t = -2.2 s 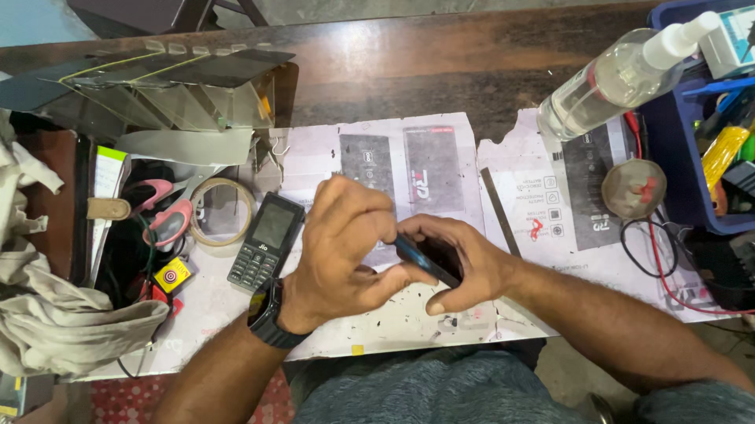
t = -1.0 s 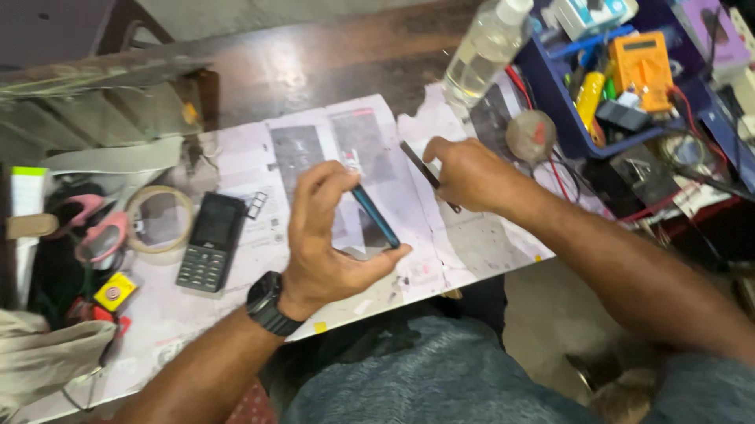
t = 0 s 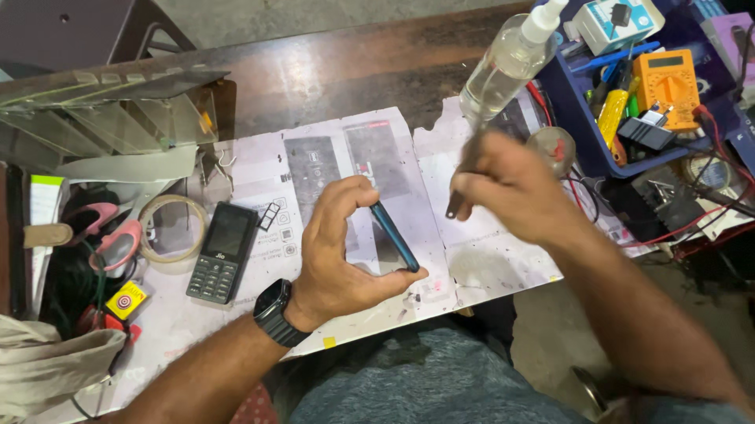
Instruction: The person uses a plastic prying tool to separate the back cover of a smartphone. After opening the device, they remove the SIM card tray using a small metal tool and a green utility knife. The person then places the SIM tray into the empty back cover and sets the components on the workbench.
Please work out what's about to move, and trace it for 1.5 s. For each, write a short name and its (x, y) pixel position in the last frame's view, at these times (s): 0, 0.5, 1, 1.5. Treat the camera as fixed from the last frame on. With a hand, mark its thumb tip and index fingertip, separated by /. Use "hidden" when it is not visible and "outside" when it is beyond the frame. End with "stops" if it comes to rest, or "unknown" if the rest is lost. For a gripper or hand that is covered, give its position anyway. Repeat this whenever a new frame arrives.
dark blue smartphone: (394, 238) (402, 236) (406, 233) (405, 227)
thin flat metal blade: (464, 177) (470, 151) (469, 146) (452, 170)
left hand: (419, 274)/(372, 194) (422, 269)/(383, 190) (425, 267)/(383, 192) (423, 259)/(382, 185)
right hand: (455, 183)/(460, 177) (437, 179)/(444, 159) (435, 175)/(442, 153) (442, 197)/(439, 163)

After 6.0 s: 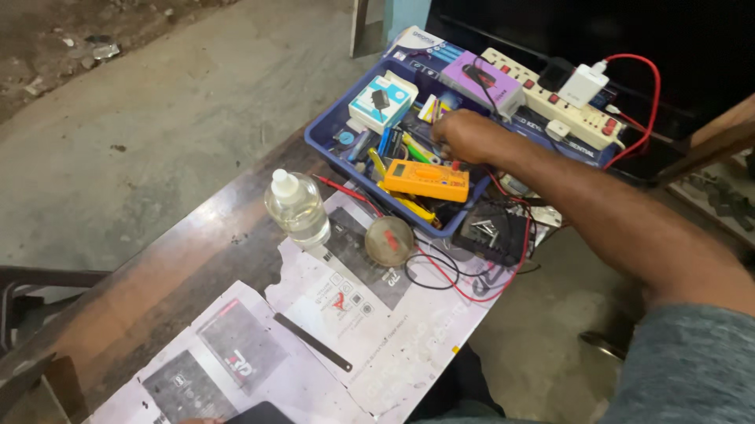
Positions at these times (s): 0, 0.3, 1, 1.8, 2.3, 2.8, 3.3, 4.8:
dark blue smartphone: hidden outside outside outside (219, 420) (216, 414) (222, 414) (230, 417)
light blue plastic prying pick: hidden (441, 111) (207, 389) (202, 385) (205, 371) (214, 379) (221, 377) (242, 371)
right hand: (443, 155)/(436, 140) (443, 128)/(436, 114) (217, 394)/(205, 380) (207, 386)/(195, 372) (206, 375)/(205, 368) (212, 387)/(215, 375) (226, 384)/(217, 367) (250, 385)/(233, 371)

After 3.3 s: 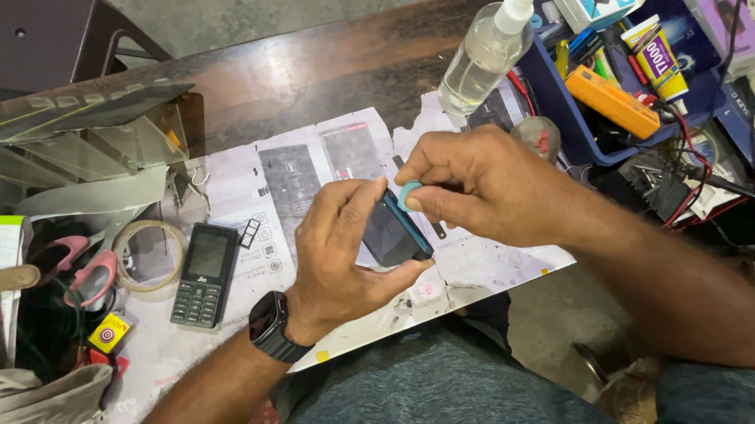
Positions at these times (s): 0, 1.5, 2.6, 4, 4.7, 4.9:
light blue plastic prying pick: (409, 196) (435, 198) (414, 198) (404, 196) (420, 208) (422, 212)
right hand: (415, 203)/(407, 186) (437, 214)/(426, 194) (415, 213)/(400, 189) (408, 208)/(407, 196) (423, 220)/(426, 207) (425, 223)/(425, 210)

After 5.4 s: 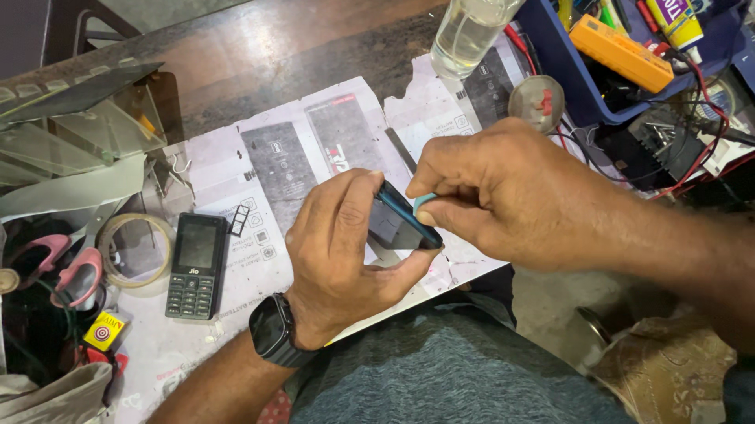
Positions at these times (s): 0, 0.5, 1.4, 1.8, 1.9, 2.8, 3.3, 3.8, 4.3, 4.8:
dark blue smartphone: (405, 218) (399, 218) (395, 215) (394, 213) (394, 214) (386, 211) (389, 210) (391, 211) (391, 214) (383, 213)
light blue plastic prying pick: (423, 204) (418, 205) (435, 213) (436, 211) (438, 213) (447, 222) (434, 214) (434, 217) (434, 220) (438, 207)
left hand: (425, 239)/(376, 174) (420, 238)/(370, 174) (417, 234)/(364, 169) (420, 235)/(362, 168) (422, 235)/(364, 168) (413, 227)/(358, 166) (419, 230)/(374, 175) (422, 230)/(374, 177) (420, 236)/(371, 182) (384, 201)/(331, 153)
right hand: (427, 216)/(426, 205) (423, 217)/(421, 204) (437, 222)/(437, 210) (436, 224)/(439, 211) (436, 227)/(439, 213) (453, 235)/(453, 207) (438, 226)/(442, 198) (436, 221)/(430, 207) (434, 232)/(438, 207) (434, 216)/(440, 195)

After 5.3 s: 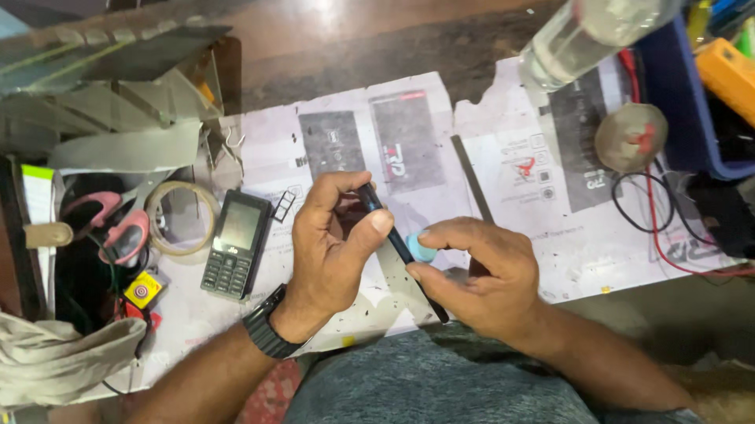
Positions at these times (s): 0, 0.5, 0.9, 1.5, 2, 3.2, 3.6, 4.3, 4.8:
dark blue smartphone: (401, 249) (393, 259) (394, 274) (398, 279) (413, 277) (406, 293) (410, 290) (417, 288) (418, 299)
light blue plastic prying pick: (420, 246) (425, 235) (396, 232) (405, 232) (418, 224) (388, 237) (396, 247) (407, 237) (402, 246)
left hand: (387, 221)/(373, 181) (391, 248)/(369, 191) (372, 235)/(375, 209) (383, 244)/(378, 218) (411, 270)/(390, 213) (385, 236)/(383, 238) (387, 240)/(384, 230) (394, 243)/(391, 232) (391, 239)/(389, 237)
right hand: (413, 272)/(428, 236) (437, 244)/(438, 218) (409, 238)/(401, 215) (413, 241)/(409, 217) (419, 235)/(418, 219) (395, 244)/(393, 230) (405, 256)/(401, 239) (414, 247)/(413, 234) (401, 248)/(407, 239)

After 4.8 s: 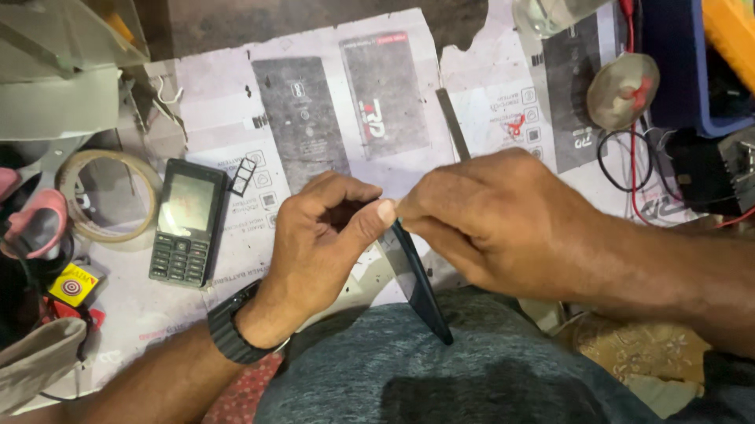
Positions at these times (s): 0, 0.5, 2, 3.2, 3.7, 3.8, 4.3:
dark blue smartphone: (419, 279) (412, 271) (410, 267) (411, 274) (404, 264) (406, 267) (394, 260)
light blue plastic prying pick: (413, 227) (404, 235) (437, 298) hidden (444, 333) hidden hidden
left hand: (389, 211)/(382, 206) (382, 209)/(376, 199) (388, 215)/(373, 202) (390, 217)/(373, 208) (386, 209)/(369, 202) (383, 209)/(366, 199) (375, 219)/(356, 182)
right hand: (406, 229)/(413, 218) (408, 241)/(414, 232) (442, 311)/(443, 297) (458, 341)/(463, 337) (468, 366)/(458, 353) (480, 319)/(471, 305) (457, 286)/(446, 223)

